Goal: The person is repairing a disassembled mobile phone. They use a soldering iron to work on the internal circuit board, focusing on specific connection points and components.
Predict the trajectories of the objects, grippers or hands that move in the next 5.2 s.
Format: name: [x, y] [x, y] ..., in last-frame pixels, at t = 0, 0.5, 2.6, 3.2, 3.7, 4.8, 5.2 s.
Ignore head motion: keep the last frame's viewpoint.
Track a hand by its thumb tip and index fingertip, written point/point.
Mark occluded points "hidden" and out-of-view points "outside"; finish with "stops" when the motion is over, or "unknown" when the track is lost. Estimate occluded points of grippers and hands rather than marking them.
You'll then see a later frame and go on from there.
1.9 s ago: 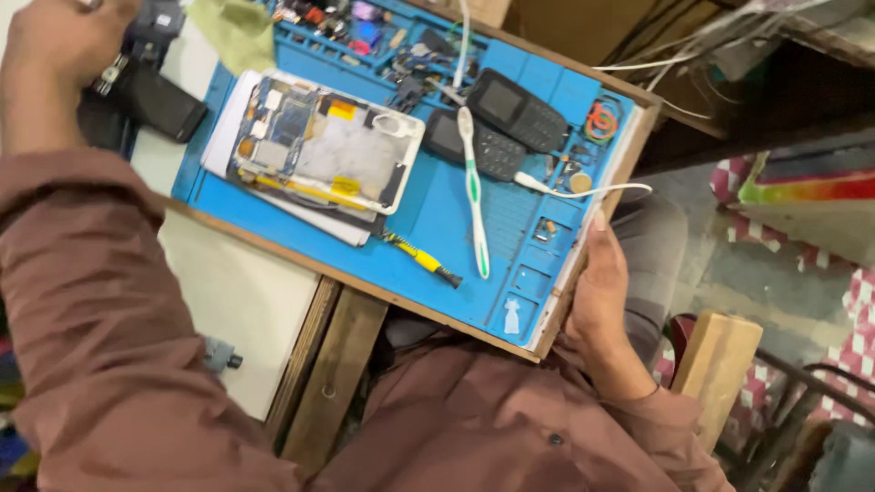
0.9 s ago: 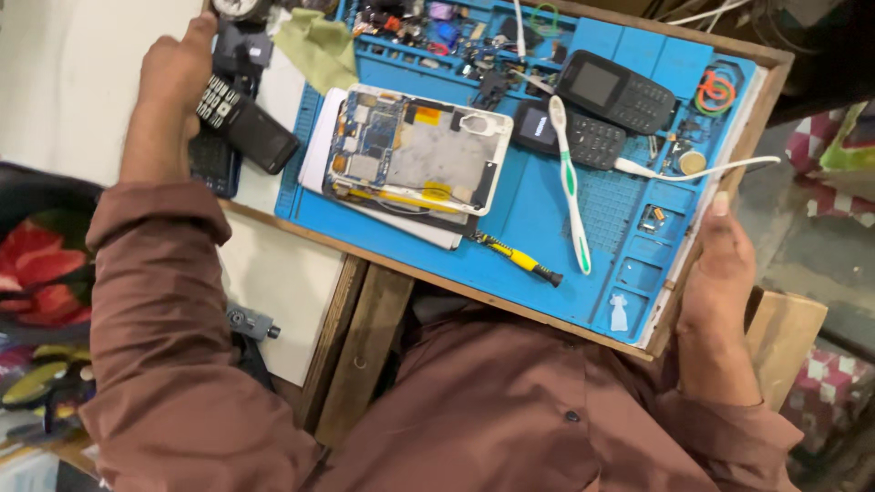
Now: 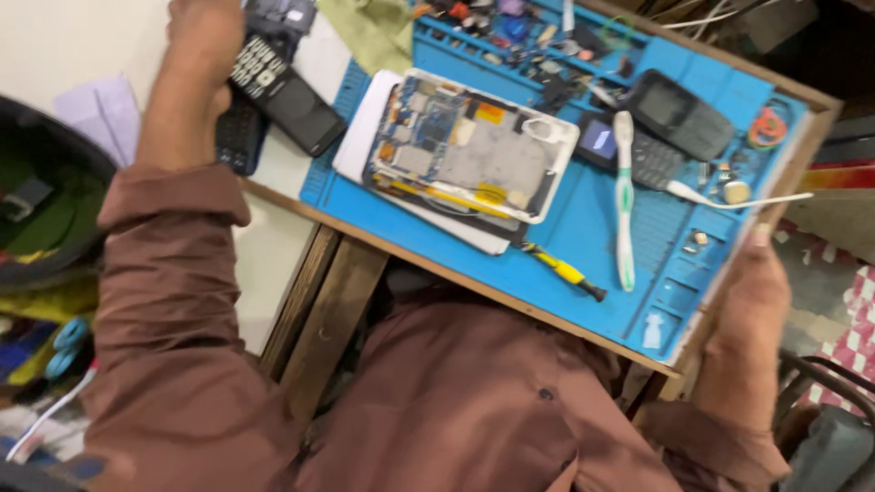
wooden tray with blue repair mat: [513, 130] [509, 137] [490, 115] [500, 105] [521, 105] [534, 90] [514, 98]
left hand: outside/[227, 6] [264, 6]/[251, 40] [266, 8]/outside [240, 65]/[235, 71] [238, 55]/[234, 63] outside [387, 35]/outside

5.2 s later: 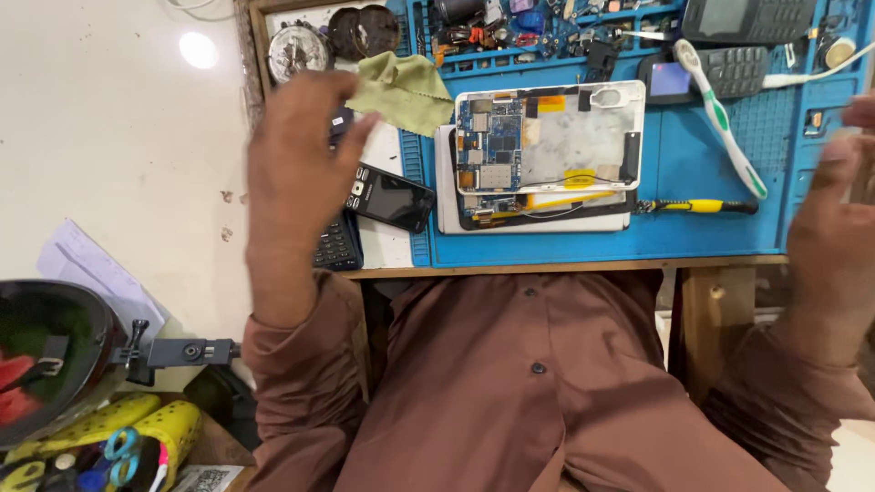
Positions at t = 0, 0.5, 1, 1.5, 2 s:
yellow and black screwdriver: [700, 206] [665, 202] [709, 212] [698, 182] [688, 172]
left hand: [377, 116]/[347, 82] [490, 204]/[470, 83] [483, 201]/[456, 86] [498, 208]/[453, 96] [482, 217]/[448, 120]
right hand: [825, 159]/[817, 148] [650, 217]/[662, 182] [739, 208]/[734, 200] [722, 161]/[714, 158] [712, 176]/[694, 152]

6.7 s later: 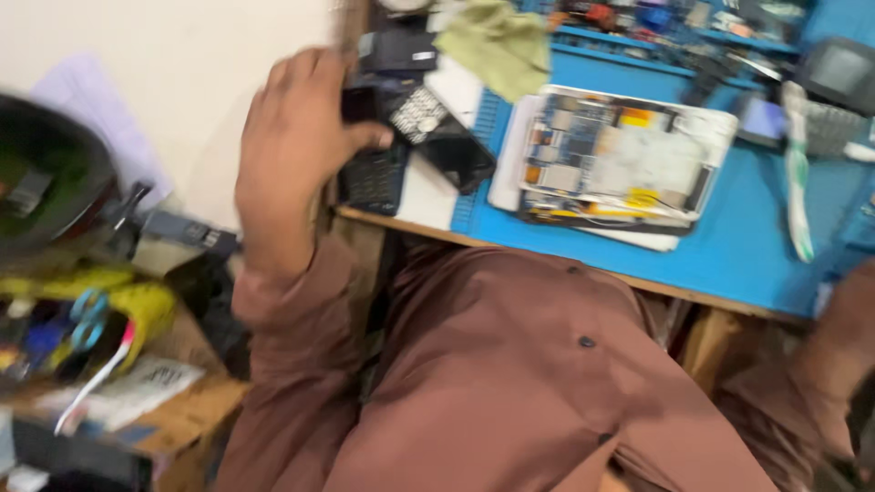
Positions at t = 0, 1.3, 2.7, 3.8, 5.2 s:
yellow and black screwdriver: hidden [750, 180] outside [784, 194] hidden
white and green toothbrush: [797, 169] [797, 169] [857, 231] [835, 183] [835, 183]
left hand: [388, 136]/[348, 55] [507, 214]/[495, 106] [546, 225]/[561, 83] [557, 215]/[576, 78] unknown
right hand: [824, 223]/outside [636, 243]/[738, 145] [867, 261]/outside [706, 190]/[768, 145] [439, 307]/[412, 281]

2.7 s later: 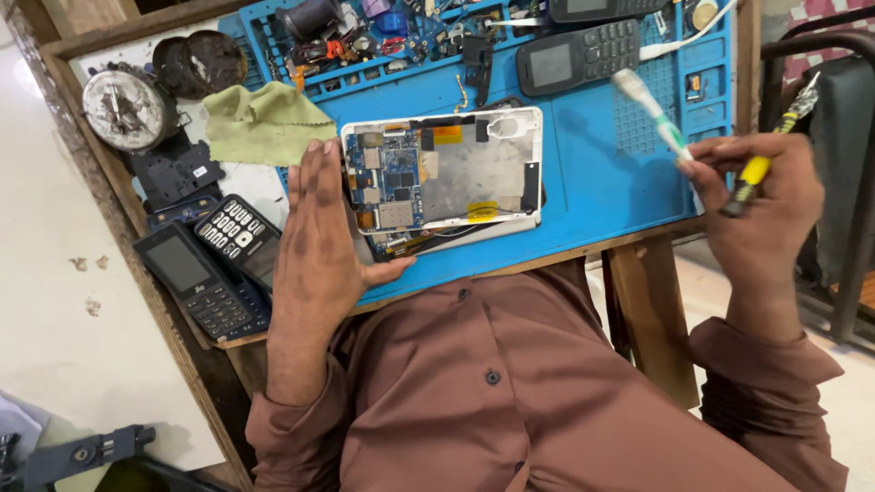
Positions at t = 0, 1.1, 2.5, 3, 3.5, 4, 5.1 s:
yellow and black screwdriver: [763, 160] [569, 150] hidden hidden [571, 209] [514, 171] [527, 181]
white tablet frame with blue circuit board: [443, 171] [442, 172] hidden [478, 177] [424, 166] [410, 169] [407, 172]
white and green toothbrush: [667, 130] [592, 131] stops
black tablet panel with silver battery: [451, 238] [451, 238] [451, 238] [451, 238] [451, 238] [463, 153] [453, 148]
right hand: [685, 157]/[726, 152] [513, 170]/[528, 115] [374, 368]/[337, 358] [378, 326]/[360, 297] [544, 242]/[536, 186] [465, 202]/[464, 161] [516, 183]/[508, 149]

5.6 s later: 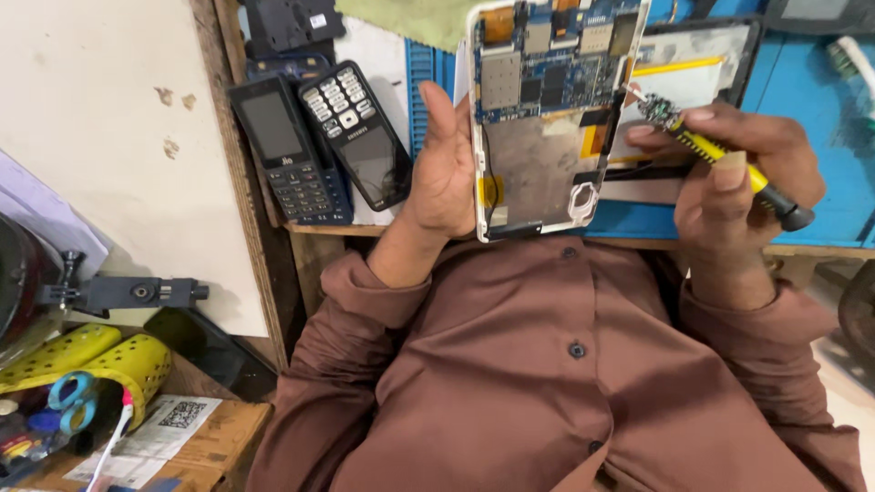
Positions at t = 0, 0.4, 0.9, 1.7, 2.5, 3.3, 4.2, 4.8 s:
yellow and black screwdriver: [725, 159] [720, 155] [722, 165] [640, 219] [816, 152] [759, 129] [767, 131] [675, 216]
white tablet frame with blue circuit board: [551, 118] [547, 118] [523, 125] [518, 118] [539, 122] stops
left hand: [427, 96]/[520, 86] [434, 102]/[494, 75] [398, 100]/[501, 76] [405, 87]/[480, 80] [416, 93]/[563, 64] [411, 101]/[508, 88] [416, 96]/[527, 78] [423, 100]/[570, 78]
right hand: [731, 169]/[706, 125] [731, 165]/[708, 116] [766, 188]/[713, 130] [600, 220]/[605, 208] outside/[791, 123] [742, 150]/[759, 96] [761, 143]/[759, 90] [656, 206]/[662, 176]

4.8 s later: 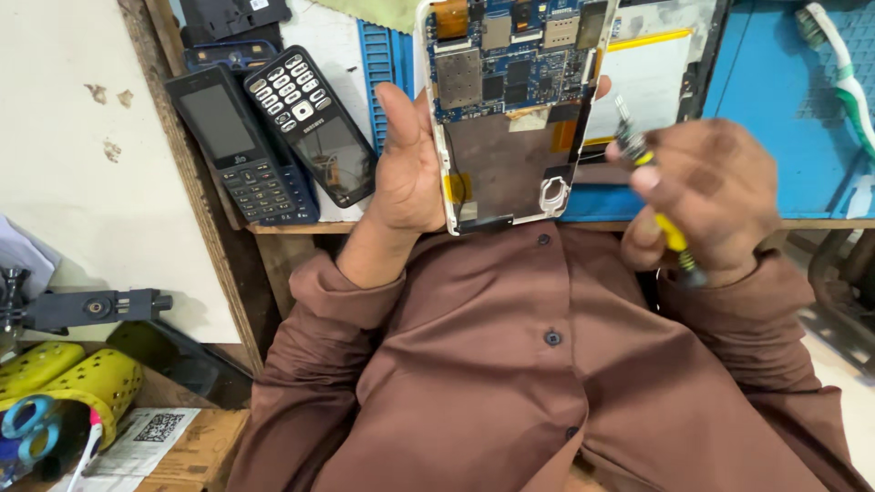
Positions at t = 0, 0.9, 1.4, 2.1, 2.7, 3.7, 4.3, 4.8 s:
yellow and black screwdriver: [659, 205] [584, 216] [551, 237] [522, 210] [515, 184] [526, 176] [527, 179] [647, 247]
left hand: [382, 94]/[543, 60] [378, 89]/[488, 75] [379, 91]/[525, 67] [385, 84]/[525, 78] [390, 84]/[531, 65] [386, 82]/[517, 64] [389, 75]/[526, 57] [380, 75]/[449, 50]
right hand: [639, 195]/[644, 163] [553, 210]/[551, 186] [528, 217]/[512, 196] [505, 208]/[492, 177] [507, 186]/[479, 175] [530, 192]/[491, 175] [531, 188]/[493, 182] [613, 238]/[621, 219]

